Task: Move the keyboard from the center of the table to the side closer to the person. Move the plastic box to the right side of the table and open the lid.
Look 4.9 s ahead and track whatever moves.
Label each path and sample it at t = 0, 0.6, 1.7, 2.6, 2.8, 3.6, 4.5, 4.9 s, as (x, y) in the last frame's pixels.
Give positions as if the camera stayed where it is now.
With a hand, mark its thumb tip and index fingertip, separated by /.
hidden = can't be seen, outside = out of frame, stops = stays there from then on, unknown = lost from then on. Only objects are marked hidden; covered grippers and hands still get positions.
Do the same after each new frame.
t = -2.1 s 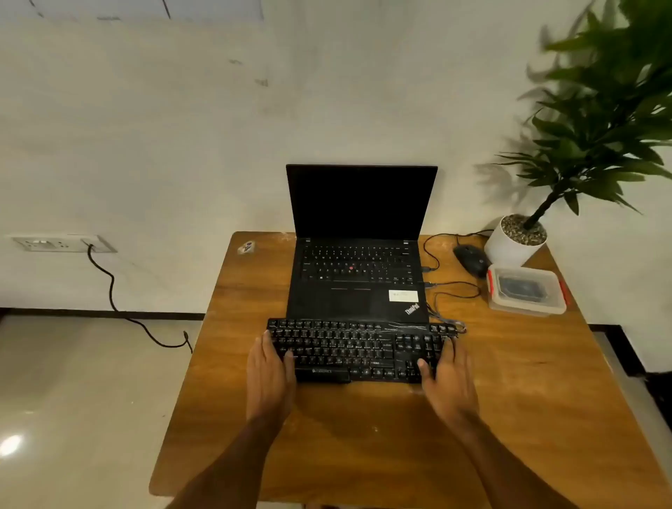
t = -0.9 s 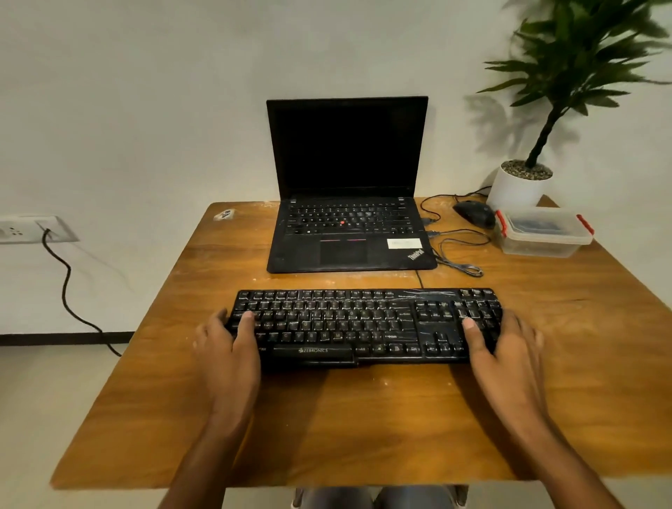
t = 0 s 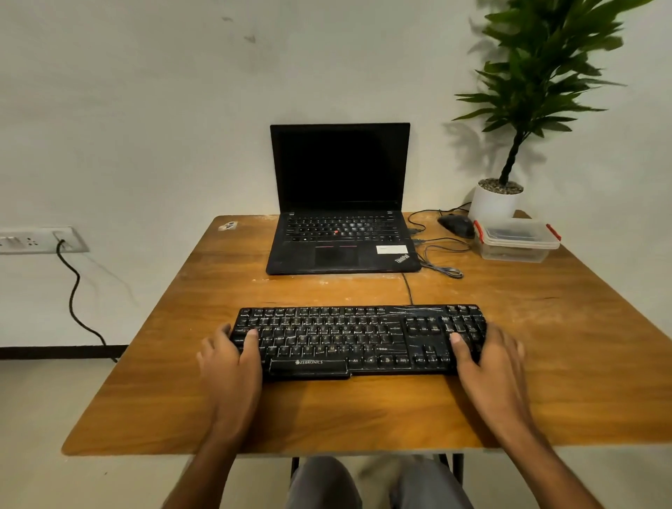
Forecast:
black external keyboard: (358, 340) (359, 340) (343, 338) stops
clear plastic box with red latches: (514, 247) (514, 247) (513, 245) (561, 285) (578, 312) (579, 339) (584, 328) (584, 328)
clear plastic lid: (517, 232) (517, 232) (515, 231) (563, 268) (581, 294) (580, 321) (604, 317) (610, 374)
left hand: (248, 330)/(227, 323) (254, 326)/(226, 321) (485, 226)/(482, 234) (514, 265)/(527, 273) (529, 288)/(537, 301) (508, 306)/(520, 316) (528, 274)/(534, 291) (548, 346)/(536, 346)
right hand: (456, 339)/(483, 327) (459, 336)/(490, 322) (544, 240)/(553, 237) (608, 281)/(616, 268) (634, 311)/(648, 296) (653, 341)/(643, 346) outside outside

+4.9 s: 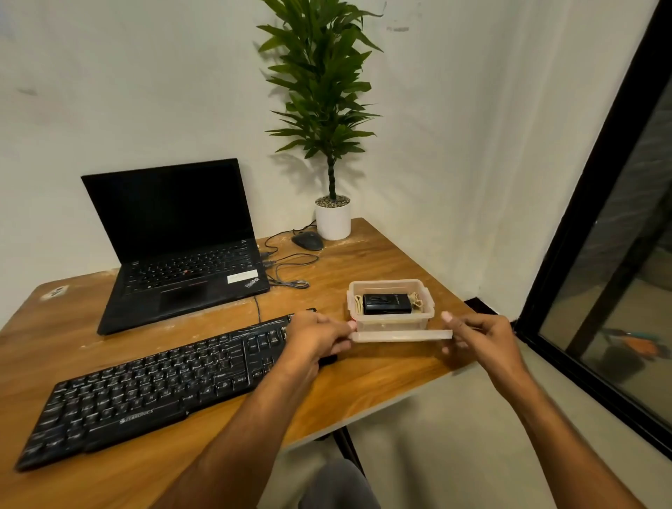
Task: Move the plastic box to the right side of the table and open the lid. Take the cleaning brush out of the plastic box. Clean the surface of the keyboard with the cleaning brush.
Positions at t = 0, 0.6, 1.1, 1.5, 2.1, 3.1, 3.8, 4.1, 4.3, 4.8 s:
black external keyboard: (184, 380) (184, 380) (184, 380) (184, 380) (184, 380) (184, 380) (184, 380) (217, 373) (210, 375) (232, 367)
black cleaning brush: (386, 303) (386, 303) (386, 303) (384, 292) (382, 277) (219, 323) (122, 328) (79, 339) (47, 347) (35, 352)
left hand: (355, 327)/(349, 329) (355, 345)/(360, 342) (362, 312)/(364, 311) (378, 298)/(373, 275) (371, 293)/(375, 266) (227, 342)/(219, 300) (114, 388)/(105, 323) (43, 479)/(48, 375) (34, 478)/(51, 372) (61, 460)/(49, 368)
right hand: (446, 315)/(441, 329) (438, 337)/(433, 328) (439, 296)/(436, 288) (395, 297)/(392, 273) (390, 296)/(386, 267) (225, 322)/(229, 320) (147, 314)/(148, 310) (91, 335)/(92, 324) (54, 344)/(60, 329) (40, 355)/(43, 337)

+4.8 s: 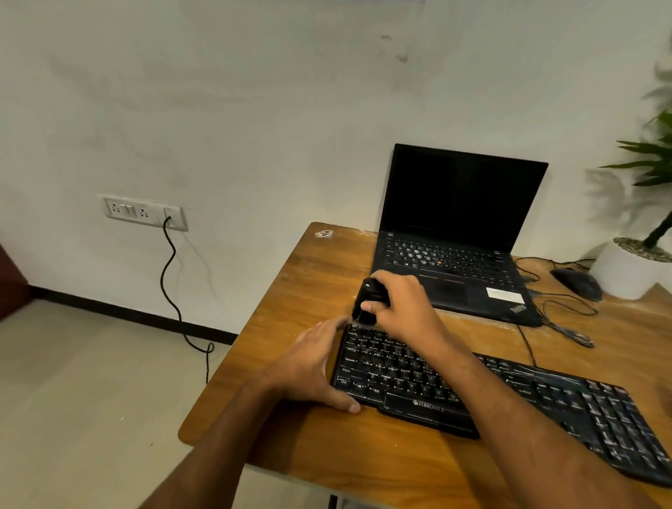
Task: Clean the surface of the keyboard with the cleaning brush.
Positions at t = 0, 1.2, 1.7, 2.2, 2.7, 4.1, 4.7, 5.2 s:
black cleaning brush: (369, 301) (362, 315) (361, 309) (378, 311) (395, 306) (401, 311) (397, 316) (412, 310)
left hand: (359, 407)/(352, 312) (365, 406)/(357, 319) (366, 407)/(359, 320) stops
right hand: (362, 302)/(366, 288) (357, 320)/(364, 312) (354, 315)/(359, 305) (369, 312)/(372, 299) (386, 304)/(391, 294) (396, 310)/(398, 296) (392, 320)/(394, 306) (405, 308)/(411, 297)

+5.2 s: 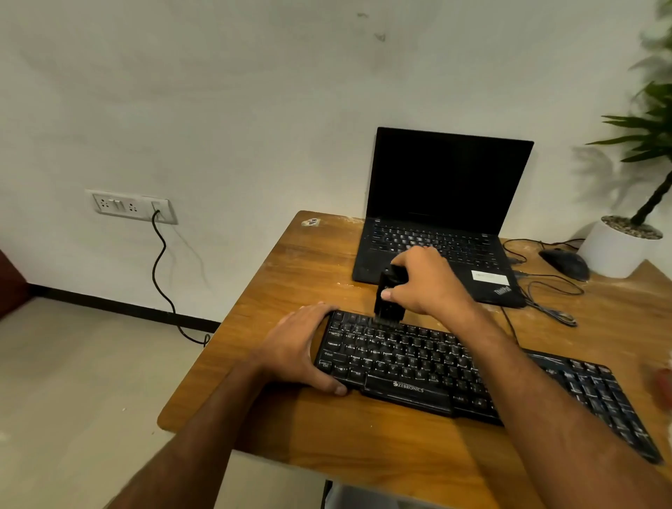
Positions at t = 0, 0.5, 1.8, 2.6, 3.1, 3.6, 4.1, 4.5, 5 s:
black cleaning brush: (390, 294) (386, 287) (352, 298) (384, 308) (385, 312) (393, 307) (343, 304) (351, 309) (377, 312)
right hand: (382, 292)/(389, 281) (379, 289)/(384, 277) (348, 298)/(351, 286) (382, 309)/(382, 301) (377, 316)/(379, 306) (386, 307)/(390, 301) (335, 306)/(339, 295) (341, 308)/(344, 297) (369, 313)/(370, 301)

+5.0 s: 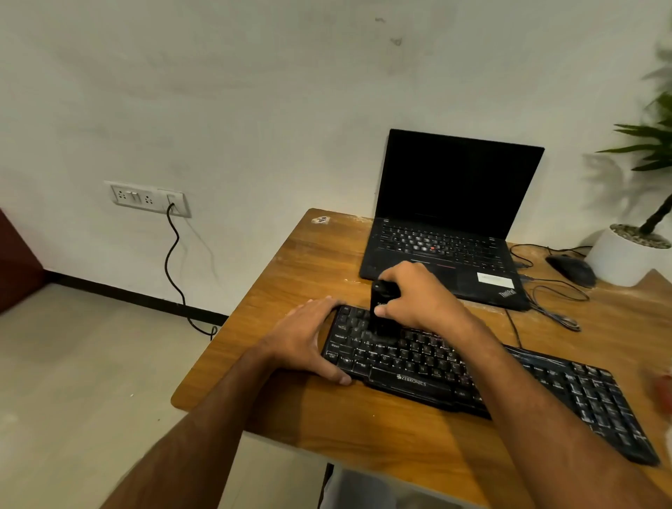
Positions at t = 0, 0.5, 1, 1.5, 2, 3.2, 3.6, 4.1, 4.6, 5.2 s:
black cleaning brush: (383, 306) (374, 308) (395, 312) (350, 309) (373, 322) (353, 314) (363, 318) (363, 323) (385, 330) (359, 317)
right hand: (375, 307)/(376, 296) (367, 309)/(369, 297) (389, 312)/(386, 302) (345, 313)/(346, 303) (367, 326)/(367, 314) (343, 318)/(345, 310) (356, 321)/(357, 311) (356, 326)/(359, 313) (378, 334)/(380, 323) (352, 321)/(356, 311)

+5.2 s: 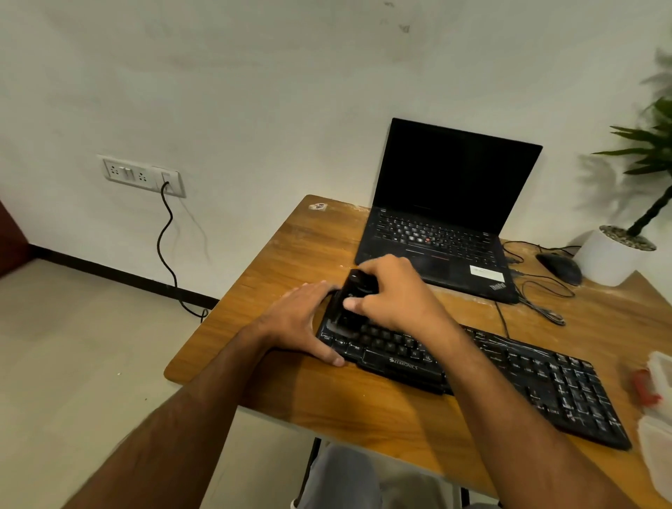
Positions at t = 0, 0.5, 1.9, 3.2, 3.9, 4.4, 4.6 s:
black cleaning brush: (355, 299) (337, 310) (365, 302) (380, 318) (434, 283) (411, 301) (412, 304)
left hand: (345, 360)/(347, 295) (345, 361)/(346, 299) (344, 360)/(349, 291) (346, 358)/(348, 289) (365, 372)/(383, 298) stops
right hand: (348, 303)/(352, 294) (333, 317)/(334, 307) (357, 304)/(360, 293) (369, 304)/(382, 290) (412, 294)/(434, 275) (389, 315)/(402, 301) (394, 318)/(408, 307)

